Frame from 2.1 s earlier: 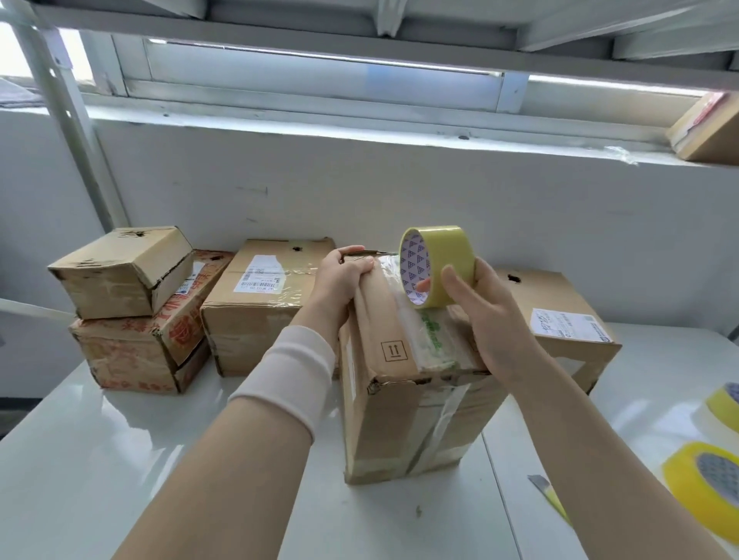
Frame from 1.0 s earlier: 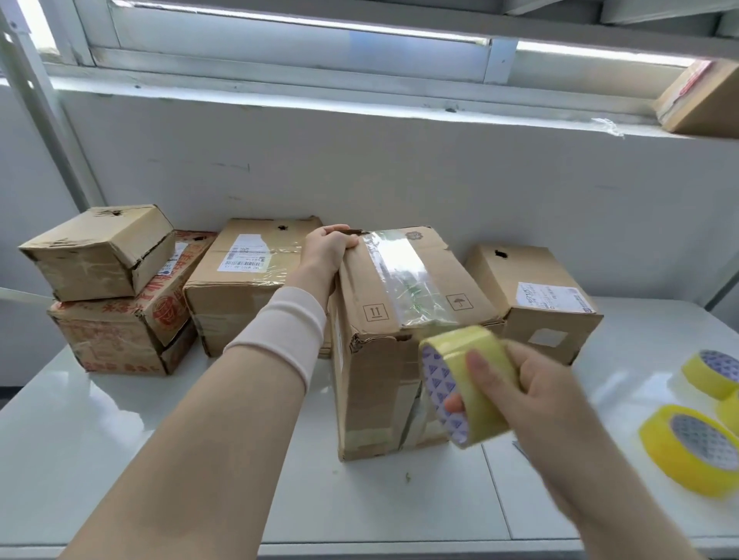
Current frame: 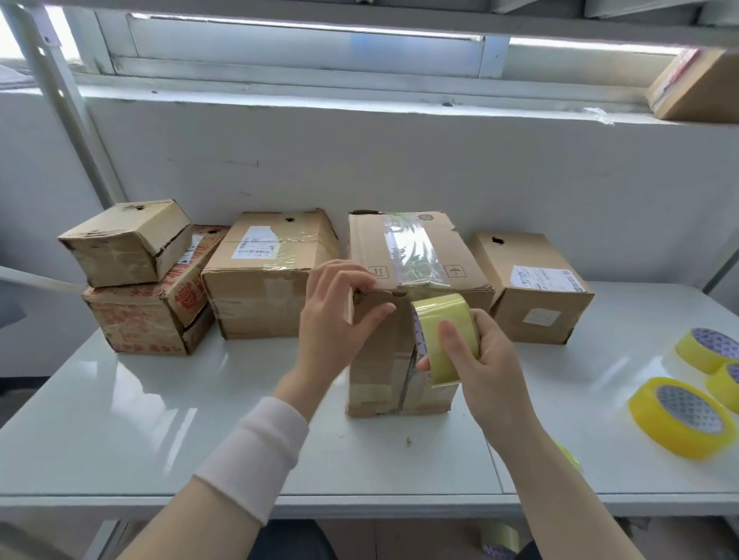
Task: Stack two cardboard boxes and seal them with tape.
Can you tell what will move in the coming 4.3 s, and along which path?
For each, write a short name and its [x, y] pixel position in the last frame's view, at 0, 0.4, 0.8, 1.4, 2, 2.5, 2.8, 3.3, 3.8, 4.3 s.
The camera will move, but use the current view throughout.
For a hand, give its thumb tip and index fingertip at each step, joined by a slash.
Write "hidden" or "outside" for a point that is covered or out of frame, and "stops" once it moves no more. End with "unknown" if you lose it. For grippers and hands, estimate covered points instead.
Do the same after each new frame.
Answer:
large cardboard box with 2859 label: [404, 309] [402, 310] [415, 316] [433, 311] [406, 365] [407, 365] [408, 364] [411, 370] [412, 366] [444, 351]
pale yellow packing tape roll: [445, 338] [442, 342] [467, 313] [442, 202] [397, 234] [406, 257] [420, 286] [446, 346] [458, 415] [451, 480]
left hand: [391, 295]/[374, 274] [342, 292]/[340, 272] [374, 304]/[357, 282] [385, 273]/[354, 237] [371, 287]/[358, 267] [370, 290]/[358, 268] [367, 290]/[358, 267] [374, 291]/[366, 268] [376, 291]/[366, 269] [388, 288]/[388, 273]
right hand: [443, 321]/[433, 318] [432, 383]/[458, 332] [450, 361]/[459, 319] [444, 201]/[443, 251] [384, 263]/[395, 260] [392, 272]/[395, 269] [425, 276]/[421, 285] [457, 310]/[432, 319] [474, 398]/[443, 380] [456, 448]/[434, 436]

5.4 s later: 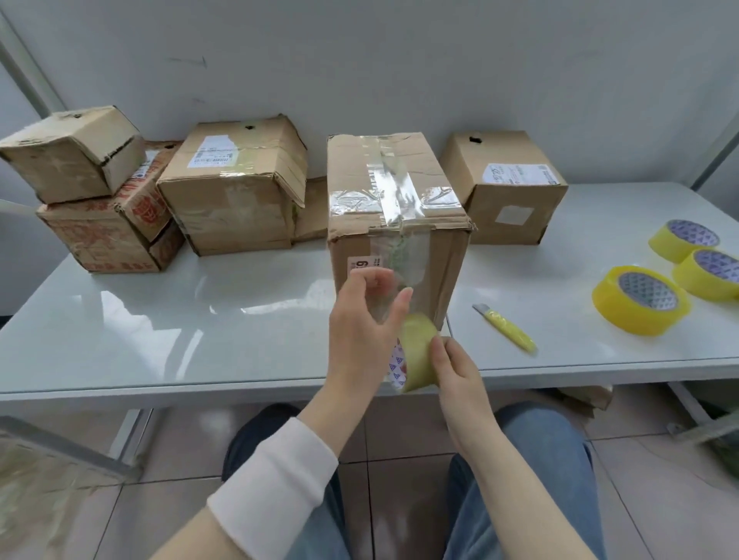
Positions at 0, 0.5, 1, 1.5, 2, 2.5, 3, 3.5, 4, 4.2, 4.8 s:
pale yellow packing tape roll: [412, 352] [415, 341] [406, 336] [414, 338] [413, 342] [409, 341] [409, 341] [399, 354] [471, 372] [506, 373] [570, 317]
yellow utility knife: [506, 328] [504, 324] [513, 277] [426, 270] [431, 270] [426, 268] [435, 269] [471, 281] [509, 290] [542, 290] [594, 260]
left hand: [406, 287]/[393, 277] [407, 290]/[404, 283] [393, 277]/[399, 281] [394, 277]/[402, 287] [396, 277]/[403, 288] [392, 275]/[400, 285] [392, 275]/[399, 285] [384, 296]/[392, 309] [482, 310]/[488, 316] [522, 318]/[531, 311] [541, 323]/[539, 315]
right hand: [430, 335]/[411, 352] [500, 323]/[505, 313] [509, 278]/[515, 275] [429, 268]/[421, 263] [437, 269]/[428, 265] [431, 267]/[425, 262] [438, 269]/[432, 262] [475, 286]/[473, 276] [499, 302]/[500, 282] [526, 293]/[535, 285] [583, 251]/[590, 257]

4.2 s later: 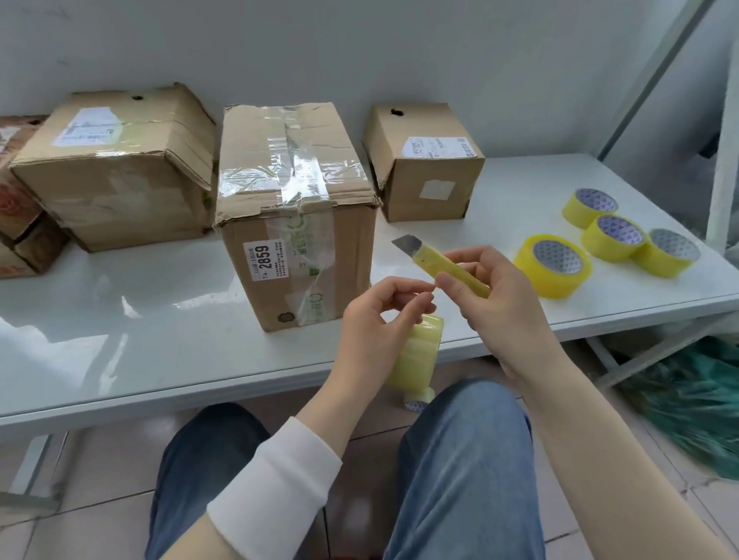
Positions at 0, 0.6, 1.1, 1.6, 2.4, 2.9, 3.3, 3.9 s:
large cardboard box with 2859 label: [298, 210] [298, 210] [298, 210] [298, 210] [298, 210] [305, 217] [301, 213] [306, 225]
pale yellow packing tape roll: [416, 353] [478, 291] [442, 273] [422, 255] stops
yellow utility knife: [445, 267] [496, 230] [474, 275] [474, 292] stops
left hand: [431, 296]/[436, 288] [456, 298]/[452, 291] [440, 282]/[442, 277] [339, 181]/[329, 173] [258, 120]/[272, 114] [302, 140]/[302, 114] [275, 113]/[284, 98] [285, 164]/[264, 131]
right hand: [432, 270]/[439, 262] [485, 224]/[492, 229] [477, 260]/[475, 283] [382, 176]/[381, 170] [305, 167]/[317, 152] [286, 185]/[291, 150] [290, 178]/[302, 140] [396, 223]/[372, 220]

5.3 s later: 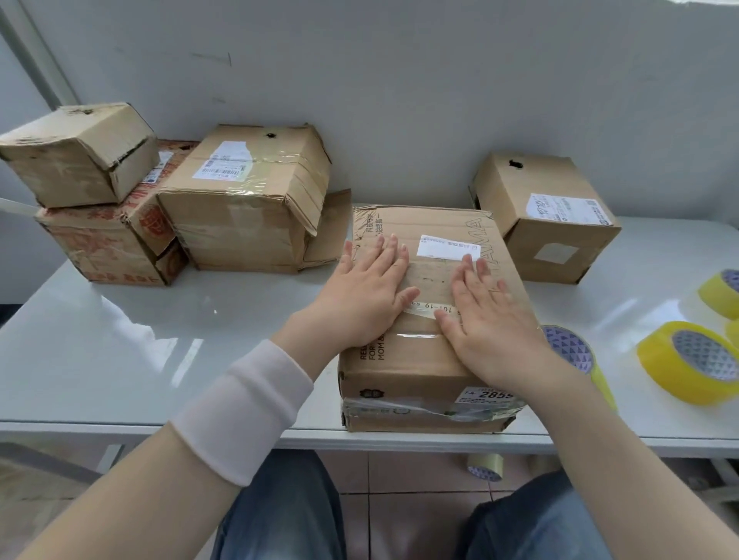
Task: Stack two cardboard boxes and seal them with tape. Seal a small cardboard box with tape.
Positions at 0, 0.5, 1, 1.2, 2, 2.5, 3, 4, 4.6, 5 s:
large cardboard box with 2859 label: [430, 321] [432, 319] [401, 303] [408, 305] [465, 321] [481, 319] [475, 291] outside [680, 236] [671, 242]
left hand: [413, 283]/[402, 241] [355, 256]/[342, 245] [397, 266]/[378, 222] [417, 283]/[411, 232] [470, 220]/[466, 186] [431, 193]/[383, 180] [407, 270]/[435, 284] [715, 179]/[721, 193] [666, 195]/[618, 221] [657, 221]/[628, 214]
right hand: [436, 303]/[457, 259] [493, 287]/[533, 249] [504, 346]/[469, 348] [505, 341]/[496, 336] [466, 287]/[483, 239] [587, 247]/[596, 224] [628, 312]/[541, 287] outside outside outside

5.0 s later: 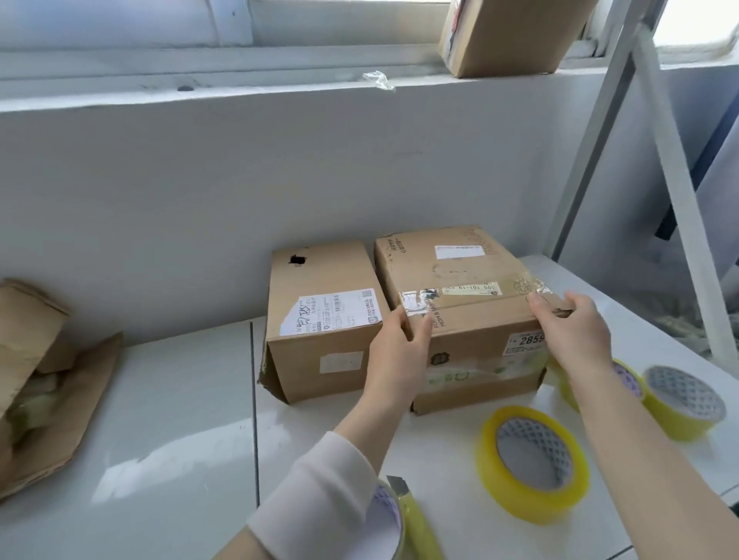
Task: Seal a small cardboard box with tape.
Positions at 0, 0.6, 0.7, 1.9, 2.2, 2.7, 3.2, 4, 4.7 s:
small cardboard box with hole and handwritten label: [326, 320] [320, 319] [321, 318] outside outside outside outside stops
pale yellow packing tape roll: [375, 529] [375, 529] [375, 529] [375, 529] [375, 529] [375, 529] [375, 529] outside outside
yellow utility knife: [417, 523] [417, 523] [417, 523] [417, 523] [417, 523] [417, 523] [417, 523] [411, 538] outside
left hand: [426, 311]/[409, 300] [276, 310]/[260, 287] [286, 311]/[259, 309] outside outside outside outside outside/[368, 546] outside
right hand: [532, 294]/[555, 295] [360, 306]/[370, 295] [352, 307]/[375, 293] outside outside outside outside/[451, 540] [416, 530]/[411, 541] outside

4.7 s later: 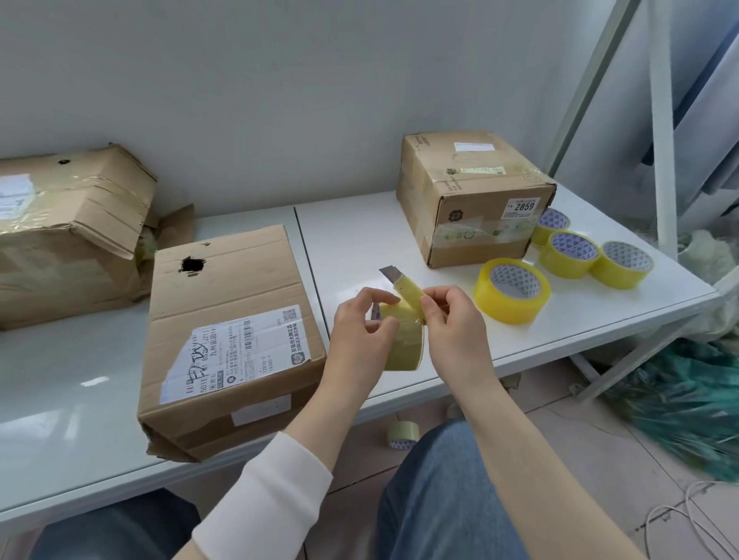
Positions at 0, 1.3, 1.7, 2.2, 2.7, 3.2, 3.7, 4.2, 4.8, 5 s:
small cardboard box with hole and handwritten label: [231, 341] [231, 341] [231, 341] [231, 341] [231, 341] [231, 341] [231, 341] [231, 341] [264, 339] [264, 338]
pale yellow packing tape roll: [398, 337] [402, 348] [390, 287] [316, 283] [199, 312] [170, 312] [154, 307] [26, 338] [96, 346] [92, 344]
yellow utility knife: [408, 291] [440, 321] [428, 339] [428, 339] [428, 339] [428, 339] [428, 339] [428, 339] hidden hidden
left hand: [393, 309]/[402, 298] [397, 322]/[398, 327] [376, 247]/[372, 248] [263, 218]/[253, 224] [147, 210]/[81, 162] [140, 193]/[112, 184] [121, 181]/[89, 171] [1, 229]/outside [190, 267]/[161, 284] [192, 269]/[156, 284]
right hand: [425, 292]/[418, 292] [452, 321]/[442, 332] [449, 264]/[428, 259] [303, 286]/[317, 303] [169, 322]/[184, 327] [142, 301]/[168, 317] [123, 297]/[135, 308] [132, 288]/[135, 278] [211, 249]/[255, 223] [211, 249]/[251, 230]

